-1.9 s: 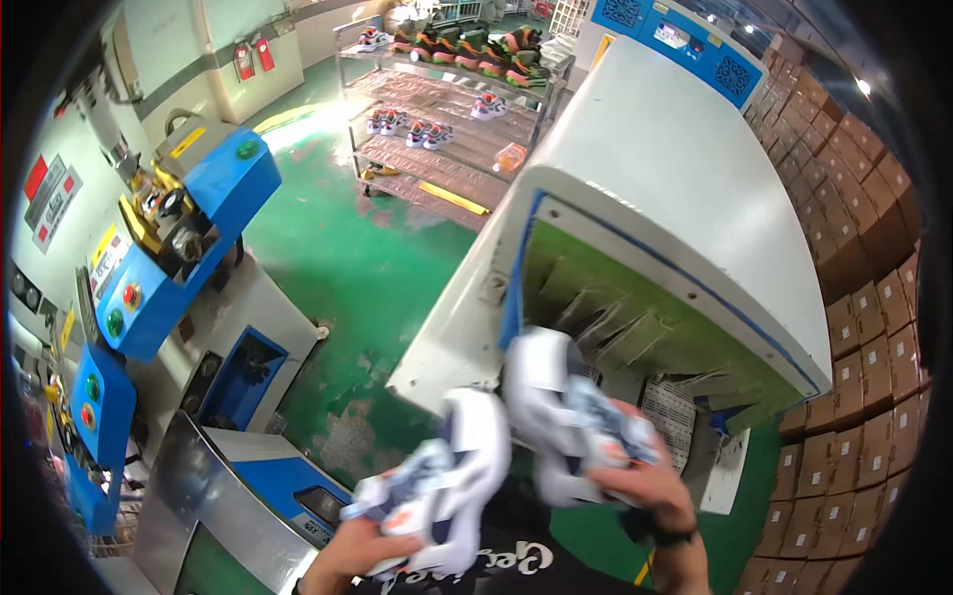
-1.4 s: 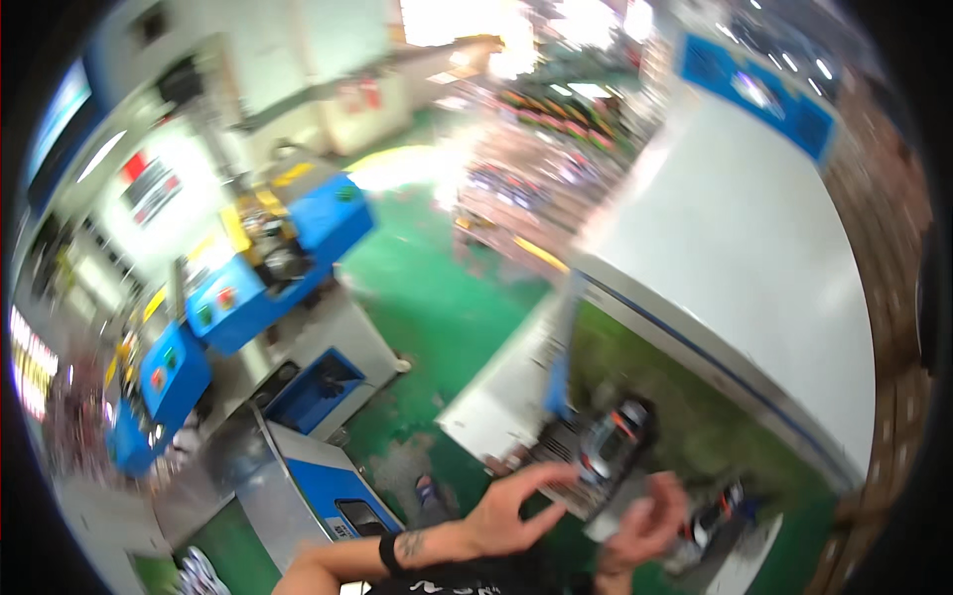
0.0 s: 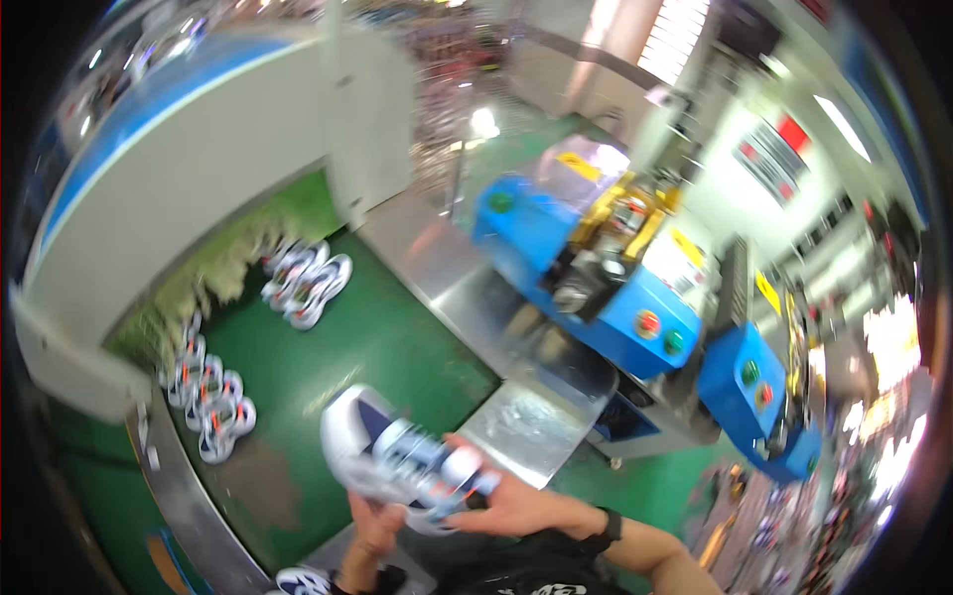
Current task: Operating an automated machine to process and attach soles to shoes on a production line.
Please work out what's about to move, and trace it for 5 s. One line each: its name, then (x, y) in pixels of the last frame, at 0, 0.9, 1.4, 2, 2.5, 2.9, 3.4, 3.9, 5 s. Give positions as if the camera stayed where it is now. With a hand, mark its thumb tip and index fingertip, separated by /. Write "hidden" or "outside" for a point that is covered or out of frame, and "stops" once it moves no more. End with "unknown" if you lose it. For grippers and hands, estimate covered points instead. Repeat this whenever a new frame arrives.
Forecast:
white and navy sneaker: (402, 461) (622, 397) (625, 263) (598, 247) stops
white and navy sneaker: hidden (612, 228) (447, 278) (464, 344) (525, 467) (352, 577) (349, 560) stops
white and navy sneaker: (226, 430) (226, 430) (226, 430) (226, 430) (226, 430) (226, 430) (227, 432) (425, 480) (784, 490)
left hand: (397, 509)/(355, 450) (618, 234)/(608, 209) (436, 300)/(418, 283) (455, 359)/(433, 339) (524, 481)/(502, 471) (376, 576)/(345, 591) (359, 571)/(354, 569) (386, 522)/(338, 485) (780, 373)/(771, 356)
right hand: (448, 515)/(444, 446) (675, 386)/(675, 374) (631, 225)/(643, 232) (606, 254)/(620, 232) (596, 478)/(602, 448) (536, 448)/(529, 433) (249, 440)/(242, 416) (465, 510)/(453, 475) (784, 507)/(772, 502)

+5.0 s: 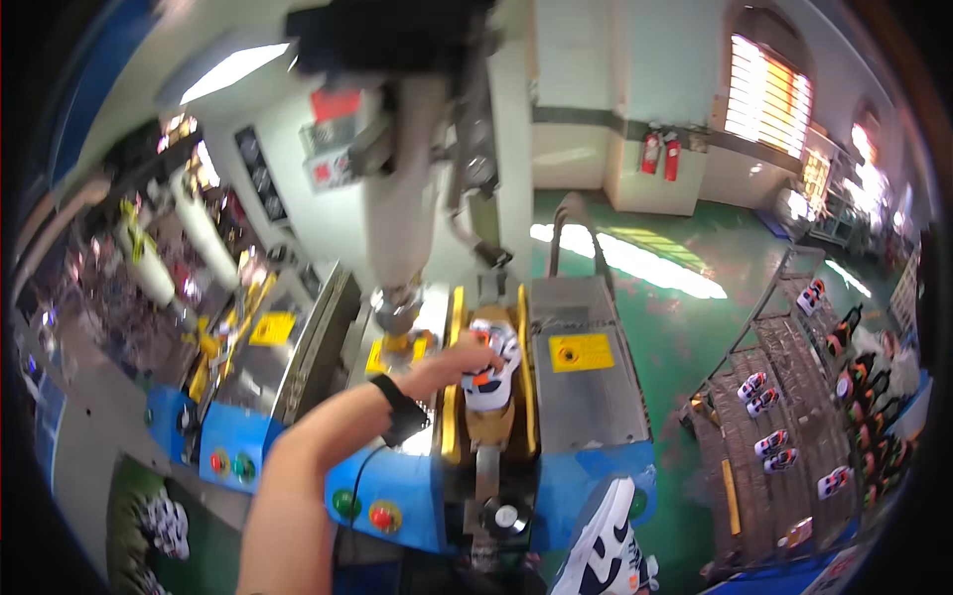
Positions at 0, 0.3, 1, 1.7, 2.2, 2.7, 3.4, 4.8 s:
white and navy sneaker: (606, 547) (524, 388) (497, 365) hidden hidden hidden hidden hidden
white and navy sneaker: (488, 364) (358, 532) (349, 569) outside outside outside stops
white and navy sneaker: (176, 525) (176, 525) (176, 525) (176, 525) (176, 525) (178, 526) outside (259, 525)
left hand: (509, 372)/(495, 352) (355, 569)/(357, 538) (331, 585)/(333, 579) outside outside outside outside (223, 510)/(210, 497)
right hand: (600, 586)/(613, 555) (532, 382)/(531, 381) (500, 380)/(533, 354) outside/(334, 582) (301, 586)/(297, 568) (197, 529)/(182, 523) outside/(202, 592) (288, 544)/(295, 541)

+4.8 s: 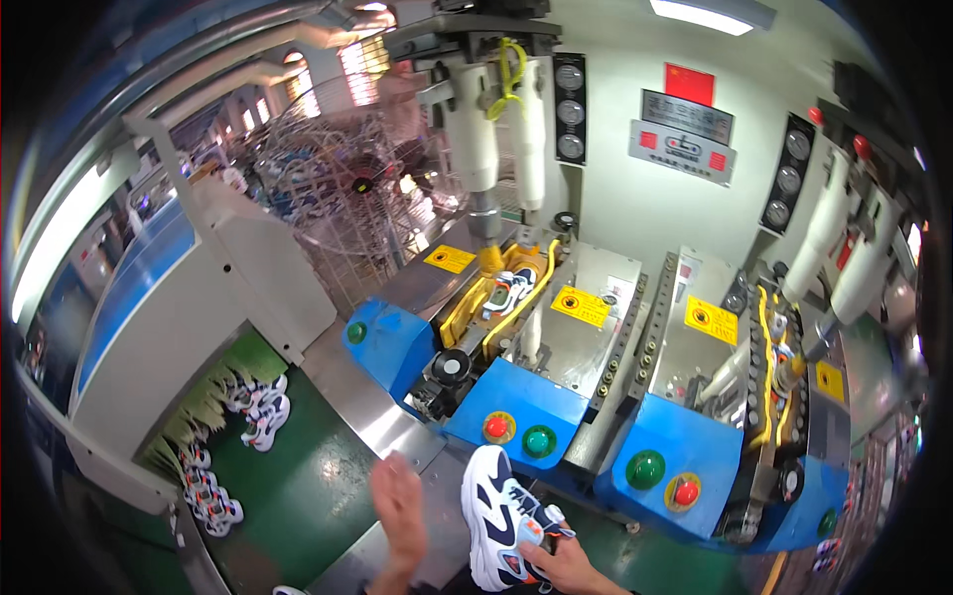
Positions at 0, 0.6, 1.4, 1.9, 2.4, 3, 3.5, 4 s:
white and navy sneaker: (509, 292) (512, 300) (336, 447) (376, 492) (391, 594) outside stops
white and navy sneaker: (506, 521) (526, 423) (533, 305) (513, 295) (513, 295) hidden hidden hidden
white and navy sneaker: (220, 515) (220, 515) (220, 515) (220, 515) (220, 515) (220, 515) (276, 541) (303, 554)
left hand: (425, 482)/(401, 456) (513, 297)/(499, 281) (358, 488)/(363, 483) (362, 514)/(358, 498) outside/(375, 594) outside outside (344, 572)/(327, 530)
right hand: (524, 544)/(522, 538) (521, 474)/(542, 453) (528, 291)/(550, 300) (507, 446)/(520, 393) (473, 584)/(477, 550) (263, 540)/(255, 515) (286, 549)/(298, 538) outside/(342, 561)

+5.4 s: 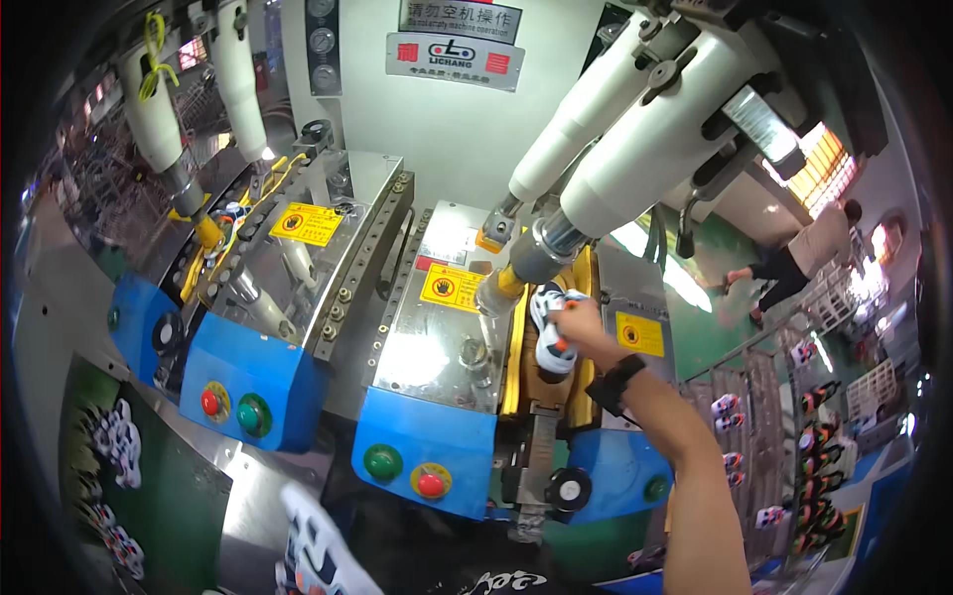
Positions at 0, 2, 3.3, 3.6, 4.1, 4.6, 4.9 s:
white and navy sneaker: (320, 550) (223, 574) (223, 574) (223, 574) (236, 562) outside hidden
white and navy sneaker: (557, 330) hidden (434, 408) hidden hidden hidden hidden
white and navy sneaker: (118, 471) (118, 471) (205, 572) (205, 532) (210, 543) (209, 540) (215, 517)
left hand: (337, 578)/(324, 555) (174, 568)/(161, 564) (219, 586)/(216, 557) (212, 551)/(210, 518) (258, 570)/(241, 576) outside (147, 431)/(123, 406)
right hand: (547, 313)/(560, 301) (145, 525)/(121, 503) outside/(213, 563) (225, 572)/(223, 528) (228, 582)/(230, 538) (246, 578)/(233, 543) (249, 558)/(245, 511)

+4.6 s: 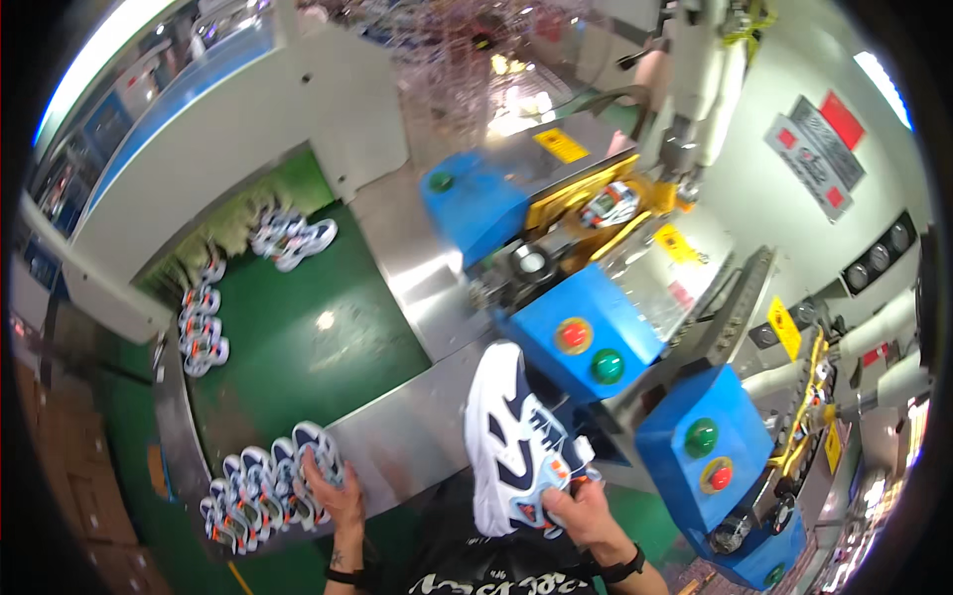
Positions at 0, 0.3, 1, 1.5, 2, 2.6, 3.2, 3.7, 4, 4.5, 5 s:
white and navy sneaker: (608, 205) (608, 205) (551, 189) (350, 293) (385, 332) (385, 453) (360, 436) stops
white and navy sneaker: (781, 440) (781, 440) (781, 440) (781, 440) (781, 440) (781, 440) (781, 440) (781, 440) (781, 440) (781, 440) (754, 429)
white and navy sneaker: (521, 442) (562, 421) (600, 251) (619, 219) (618, 205) (618, 205) (618, 205) (618, 205) (618, 205) (618, 205) hidden
white and navy sneaker: (205, 357) (205, 357) (205, 357) (205, 357) (205, 357) (205, 357) (205, 357) (224, 369) (363, 394) (651, 541) (717, 587)
left hand: (346, 467)/(306, 451) (496, 297)/(480, 255) (522, 199)/(527, 182) (322, 330)/(324, 325) (348, 347)/(356, 335) (371, 463)/(369, 454) (254, 398)/(242, 384) (256, 416)/(254, 403) (287, 401)/(274, 355) (605, 538)/(617, 484) (754, 432)/(761, 401)
right hand: (540, 495)/(536, 455) (558, 478)/(569, 433) (610, 285)/(612, 287) (608, 209)/(634, 222) (566, 309)/(601, 258) (485, 502)/(495, 472) (257, 364)/(261, 339) (241, 382)/(246, 367) (377, 432)/(390, 420) (632, 561)/(640, 545) outside

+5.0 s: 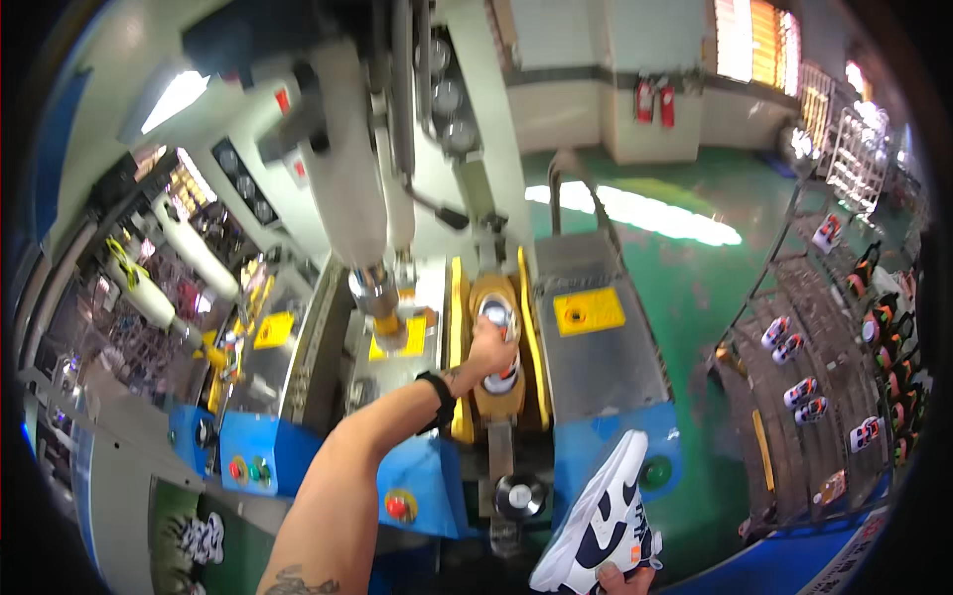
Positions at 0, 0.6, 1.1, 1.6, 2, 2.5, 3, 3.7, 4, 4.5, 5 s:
white and navy sneaker: (497, 342) (322, 569) (360, 572) (334, 584) outside outside outside hidden hidden hidden hidden
white and navy sneaker: (603, 524) (522, 343) (504, 343) (432, 366) hidden hidden hidden hidden hidden hidden hidden
white and navy sneaker: (201, 543) (201, 543) (201, 543) (201, 543) (201, 543) (201, 543) (229, 570) outside (247, 580) (259, 554) (275, 500)
left hand: (511, 338)/(483, 314) (333, 586)/(331, 574) (329, 555)/(333, 549) (316, 585)/(321, 580) outside outside outside outside outside/(238, 569) (257, 569)/(257, 541) (244, 398)/(231, 388)
right hand: (597, 562)/(611, 541) (505, 338)/(526, 315) (493, 347)/(524, 318) (346, 542)/(321, 509) outside (238, 575)/(228, 559) (228, 567)/(227, 557) outside outside/(255, 572) (275, 586)/(261, 544) (286, 530)/(295, 537)

